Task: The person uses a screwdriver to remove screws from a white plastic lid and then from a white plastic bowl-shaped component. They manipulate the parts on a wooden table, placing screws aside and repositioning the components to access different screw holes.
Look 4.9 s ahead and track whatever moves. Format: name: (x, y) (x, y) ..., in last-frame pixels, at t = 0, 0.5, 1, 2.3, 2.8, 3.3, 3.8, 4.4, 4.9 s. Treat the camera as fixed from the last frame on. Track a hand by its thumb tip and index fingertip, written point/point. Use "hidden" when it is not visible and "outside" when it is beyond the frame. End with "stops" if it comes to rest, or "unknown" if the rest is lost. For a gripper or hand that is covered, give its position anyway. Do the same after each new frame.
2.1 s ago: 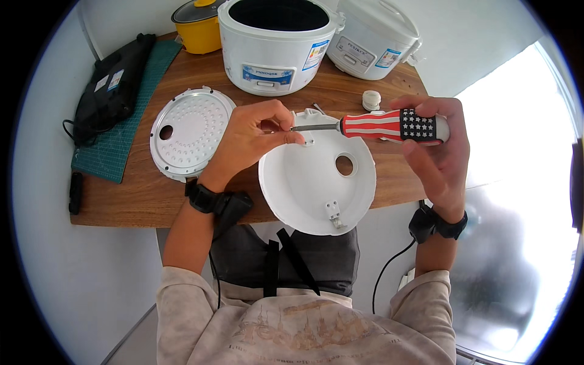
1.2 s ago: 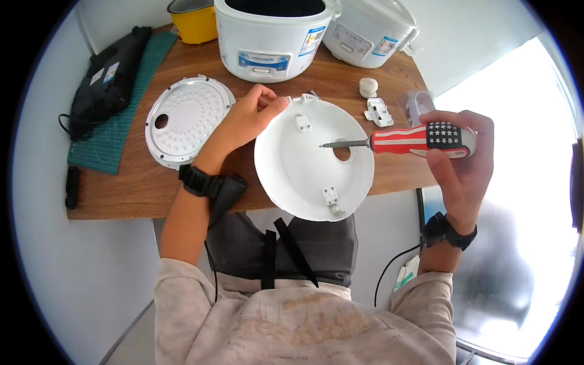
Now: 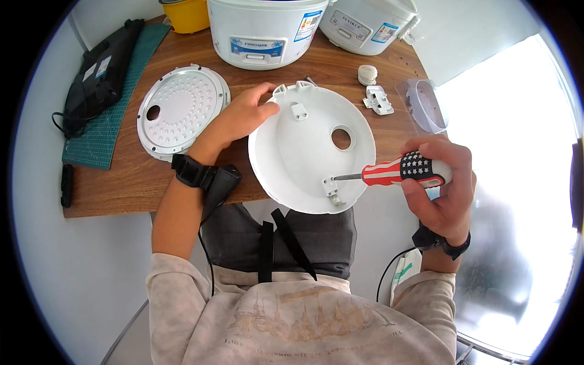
stars-and-stripes screwdriver: (397, 172) (389, 173) (395, 165) (373, 128) (373, 137) (375, 136) (367, 141) (372, 137) (373, 139)
white plastic rice cooker lid: (312, 150) (313, 149) (313, 148) (304, 131) stops
small metal screw: (332, 179) (333, 179) (333, 178) (327, 158) stops
left hand: (277, 106)/(276, 90) (279, 105)/(283, 101) (281, 104)/(288, 100) (268, 89)/(280, 86) stops
right hand: (399, 182)/(419, 149) (404, 189)/(406, 147) (403, 173)/(412, 116) (369, 137)/(383, 83) (378, 150)/(384, 98) (379, 146)/(391, 93) (366, 160)/(385, 102) (368, 142)/(385, 107) (370, 153)/(384, 115)

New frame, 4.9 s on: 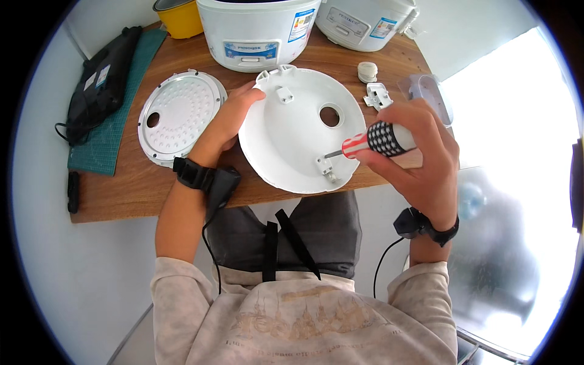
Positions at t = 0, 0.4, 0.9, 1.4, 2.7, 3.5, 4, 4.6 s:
stars-and-stripes screwdriver: (370, 142) (369, 141) (371, 143) (367, 142) (371, 162) (388, 95) (385, 89) (402, 91)
left hand: (263, 91)/(276, 88) (263, 92)/(276, 86) (259, 94)/(270, 83) (259, 94)/(270, 82) (260, 94)/(274, 83) (259, 96)/(275, 86) (257, 85)/(270, 92) (264, 84)/(265, 67)
right hand: (367, 157)/(380, 117) (368, 158)/(377, 120) (365, 155)/(383, 120) (367, 152)/(378, 123) (367, 178)/(391, 135) (394, 85)/(411, 70) (395, 81)/(413, 65) (435, 88)/(448, 70)

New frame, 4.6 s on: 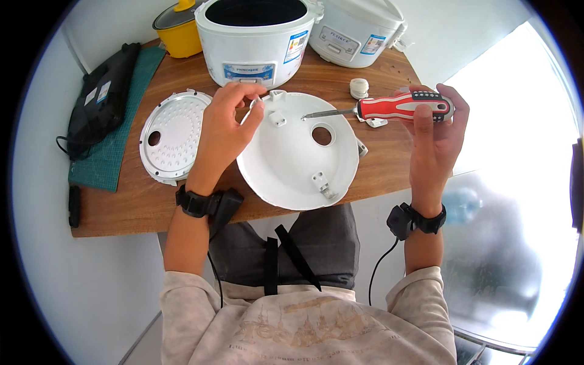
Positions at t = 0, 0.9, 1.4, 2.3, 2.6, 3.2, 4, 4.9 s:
stars-and-stripes screwdriver: (391, 108) (383, 107) (376, 106) (393, 124) (385, 159) (373, 168) (350, 183) (355, 177)
small metal screw: hidden (279, 110) (279, 111) (293, 128) (317, 171) (313, 184) stops
left hand: (261, 104)/(261, 88) (276, 113)/(277, 107) (276, 116)/(275, 108) (266, 104)/(273, 104) (242, 86)/(252, 95) (261, 106)/(255, 97) (267, 127)/(266, 101) (267, 126)/(265, 102)
right hand: (422, 104)/(435, 85) (417, 108)/(432, 86) (403, 108)/(427, 89) (407, 134)/(443, 98) (394, 167)/(417, 131) (374, 179)/(391, 142) (367, 199)/(352, 156) (341, 201)/(363, 148)

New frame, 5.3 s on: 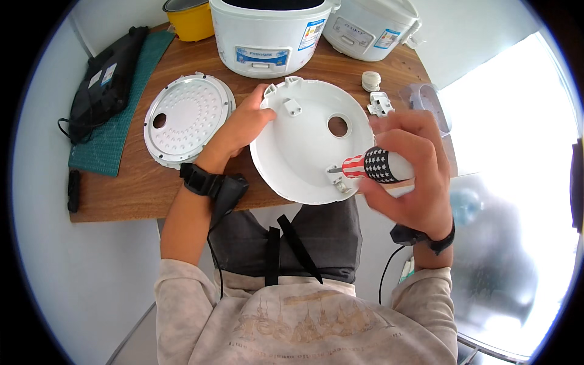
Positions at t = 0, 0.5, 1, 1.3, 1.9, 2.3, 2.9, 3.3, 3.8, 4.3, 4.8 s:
stars-and-stripes screwdriver: (367, 166) (363, 170) (368, 161) (369, 159) (374, 163) (372, 160) (362, 168) (371, 160) (375, 163) (374, 167) (389, 176)
white plastic rice cooker lid: (312, 141) (311, 142) (313, 142) (313, 141) (312, 141) (312, 142) (312, 141) (311, 141) (311, 141) (304, 143) (297, 155)
left hand: (277, 113)/(275, 90) (277, 113)/(274, 89) (279, 113)/(276, 89) (279, 113)/(275, 90) (278, 114)/(274, 90) (276, 113)/(276, 91) (276, 113)/(277, 90) (274, 114)/(275, 92) (270, 116)/(268, 93) (257, 129)/(251, 105) (256, 143)/(253, 119)
right hand: (365, 177)/(376, 136) (369, 178)/(364, 142) (372, 172)/(375, 131) (369, 175)/(377, 128) (374, 178)/(382, 130) (365, 168)/(383, 132) (357, 186)/(366, 151) (369, 173)/(382, 137) (364, 177)/(390, 141) (366, 179)/(386, 146) (374, 196)/(388, 162)

